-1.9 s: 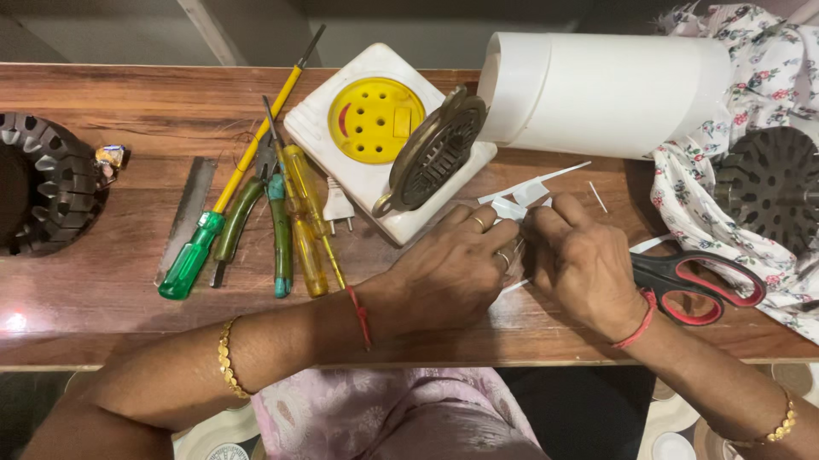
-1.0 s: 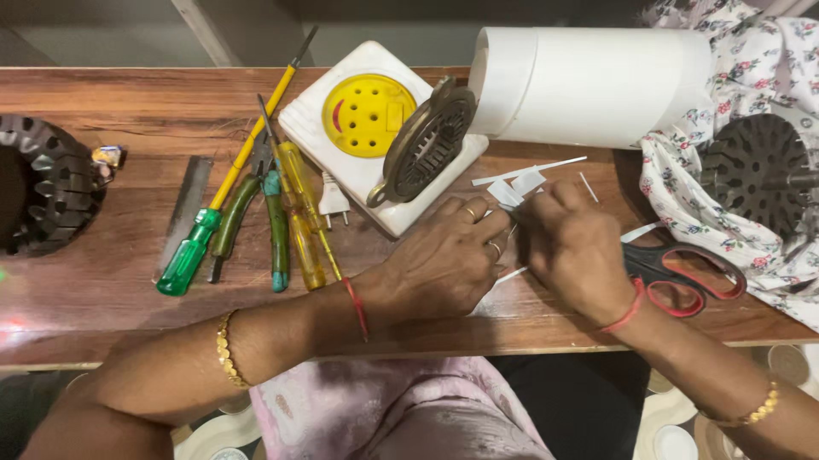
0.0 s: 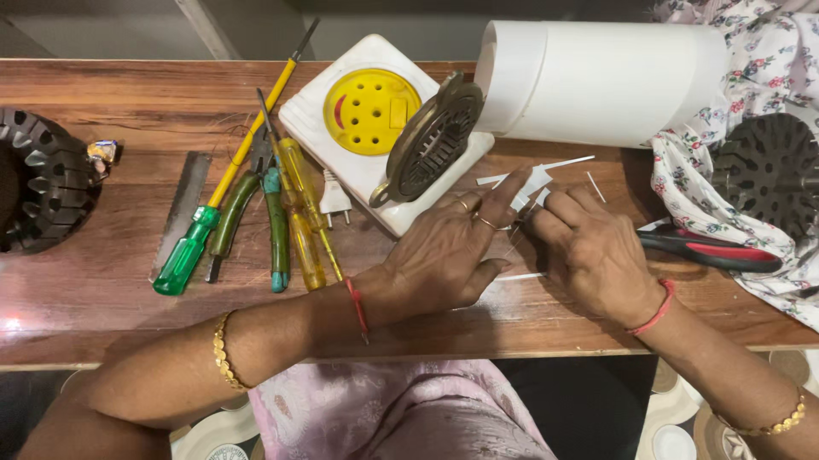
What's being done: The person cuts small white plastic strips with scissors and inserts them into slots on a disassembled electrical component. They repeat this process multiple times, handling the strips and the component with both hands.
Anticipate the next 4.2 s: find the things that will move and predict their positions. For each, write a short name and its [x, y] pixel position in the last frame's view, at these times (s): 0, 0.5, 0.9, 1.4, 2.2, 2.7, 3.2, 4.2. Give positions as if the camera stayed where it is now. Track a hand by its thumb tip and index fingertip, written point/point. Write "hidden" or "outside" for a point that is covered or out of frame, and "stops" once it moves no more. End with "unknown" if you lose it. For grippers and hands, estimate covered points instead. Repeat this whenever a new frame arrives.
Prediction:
red and black scissors: [672, 244] [674, 245] [673, 245] [673, 246] [676, 253] [553, 248] stops
left hand: [499, 267]/[517, 162] [502, 270]/[498, 183] [500, 273]/[494, 205] [507, 274]/[498, 208] [503, 268]/[510, 193] [473, 243]/[504, 164] [491, 231]/[504, 162] [483, 220]/[500, 157]
right hand: [544, 245]/[526, 220] [550, 248]/[533, 230] [547, 246]/[532, 230] [546, 261]/[540, 242] [550, 266]/[528, 237] [517, 237]/[509, 195] [522, 225]/[523, 209] [504, 215]/[514, 208]

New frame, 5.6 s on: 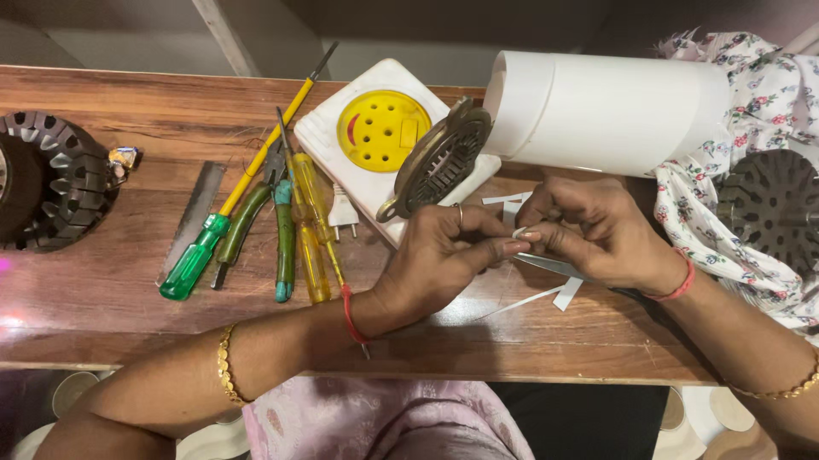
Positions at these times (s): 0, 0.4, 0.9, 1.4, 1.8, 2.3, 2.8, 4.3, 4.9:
small white plastic strip: [520, 234] [519, 243] [518, 240] [519, 240] [515, 241] [510, 246] [510, 254] [518, 258] [522, 242]
left hand: [517, 246]/[521, 250] [512, 253]/[516, 254] [512, 250]/[516, 254] [510, 250]/[516, 253] [512, 250]/[514, 254] [511, 254]/[507, 256] [501, 261]/[495, 262] [492, 258]/[495, 262] [512, 241]/[510, 238]
right hand: [534, 232]/[531, 234] [535, 237]/[532, 239] [528, 241]/[530, 244] [531, 242]/[533, 244] [525, 243]/[529, 245] [524, 250]/[529, 254] [528, 260]/[522, 266] [526, 267]/[536, 264] [521, 259]/[525, 256]

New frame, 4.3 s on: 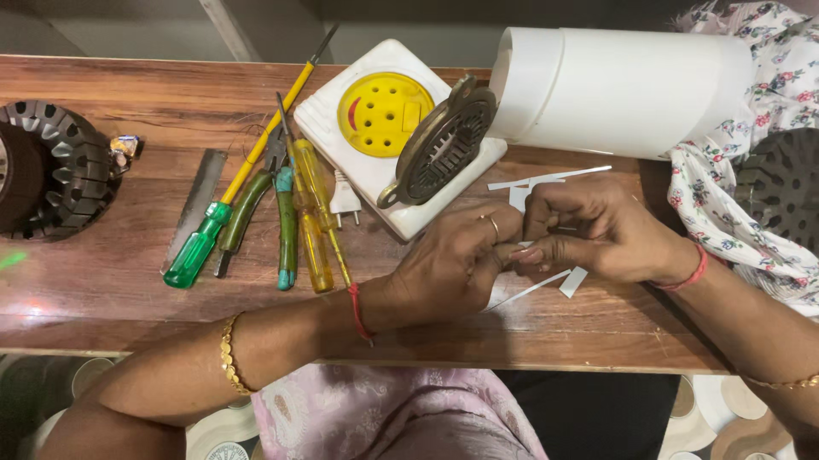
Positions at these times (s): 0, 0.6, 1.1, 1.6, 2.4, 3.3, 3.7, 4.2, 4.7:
red and black scissors: [563, 259] [563, 259] [563, 259] [563, 259] [563, 259] [646, 284] [642, 278] [707, 272] [690, 254]
small white plastic strip: [523, 245] [528, 229] [518, 227] [517, 236] [504, 246] [499, 258] [496, 250] [492, 238] [497, 238]
left hand: [497, 245]/[500, 249] [517, 227]/[516, 224] [508, 225]/[503, 222] [516, 240]/[494, 240] [502, 229]/[497, 228] [498, 246]/[509, 230] [483, 302]/[477, 280] [492, 295]/[505, 248] [502, 311]/[485, 286]
right hand: [532, 254]/[542, 252] [526, 246]/[531, 243] [531, 249]/[533, 239] [526, 251]/[523, 249] [528, 247]/[530, 251] [549, 260]/[542, 240] [566, 259]/[544, 223] [575, 253]/[563, 221] [552, 267]/[538, 238]

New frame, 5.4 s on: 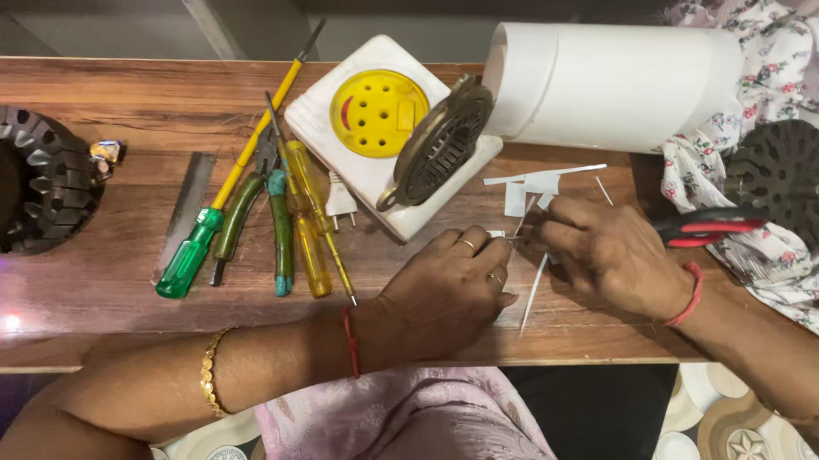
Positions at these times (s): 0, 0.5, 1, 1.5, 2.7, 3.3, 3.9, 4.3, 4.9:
red and black scissors: [678, 231] [667, 241] [672, 250] [665, 257] [664, 243] [678, 233] [678, 240] [682, 239] [688, 247]
left hand: [509, 311]/[486, 283] [510, 313]/[481, 295] [510, 322]/[478, 304] [504, 326]/[472, 310] [511, 325]/[487, 277] [505, 280]/[515, 214] [509, 286]/[497, 178] [511, 290]/[486, 196] [512, 293]/[493, 209]
right hand: [551, 260]/[535, 236] [546, 260]/[542, 246] [527, 246]/[535, 237] [537, 257]/[536, 233] [537, 247]/[529, 222] [546, 245]/[544, 228] [556, 252]/[537, 231] [555, 252]/[539, 231] [540, 257]/[554, 247]

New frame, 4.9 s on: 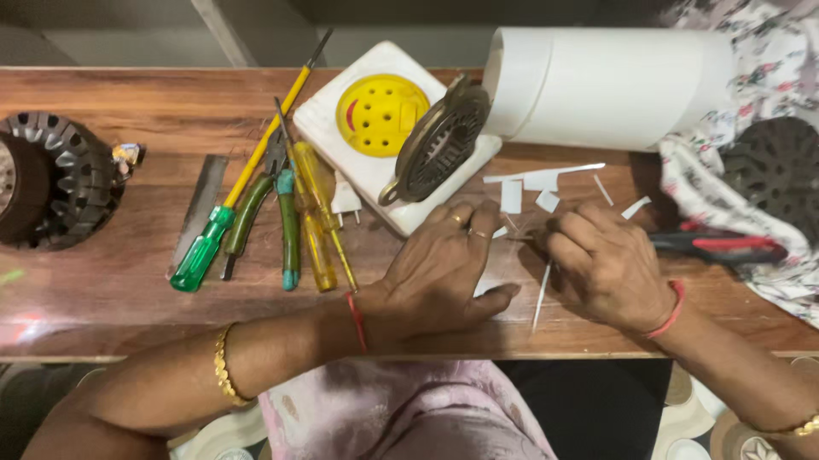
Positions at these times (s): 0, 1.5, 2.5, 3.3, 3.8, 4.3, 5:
red and black scissors: [682, 243] [672, 238] [661, 225] stops
left hand: [510, 291]/[491, 208] [506, 292]/[495, 215] [495, 268]/[508, 186] [502, 263]/[507, 188] [493, 256]/[500, 221] [481, 254]/[495, 217] [497, 245]/[511, 221]
right hand: [539, 256]/[552, 245] [558, 258]/[536, 238] [523, 247]/[527, 223] [523, 242]/[515, 210] [539, 258]/[543, 233] [533, 256]/[525, 241] [539, 232]/[526, 213]

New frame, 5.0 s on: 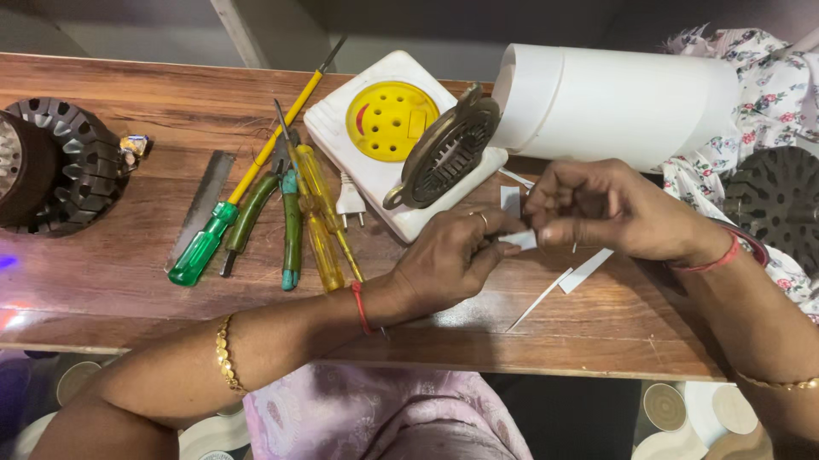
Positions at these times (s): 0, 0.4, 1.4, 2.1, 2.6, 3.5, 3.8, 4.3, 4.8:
small white plastic strip: [518, 240] [520, 230] [517, 228] [512, 240] [512, 230] [517, 231] [514, 231] [484, 159] [476, 150]
left hand: [505, 250]/[520, 226] [511, 245]/[513, 212] [507, 230]/[506, 226] [505, 233]/[496, 234] [512, 251]/[510, 227] [500, 236]/[504, 236] [514, 235]/[512, 230] [451, 86]/[449, 90] [453, 153]/[467, 132]
right hand: [547, 239]/[535, 220] [544, 242]/[533, 203] [527, 250]/[529, 218] [531, 252]/[529, 232] [540, 244]/[545, 229] [520, 248]/[518, 225] [524, 245]/[523, 231] [498, 176]/[488, 161] [500, 169]/[484, 148]

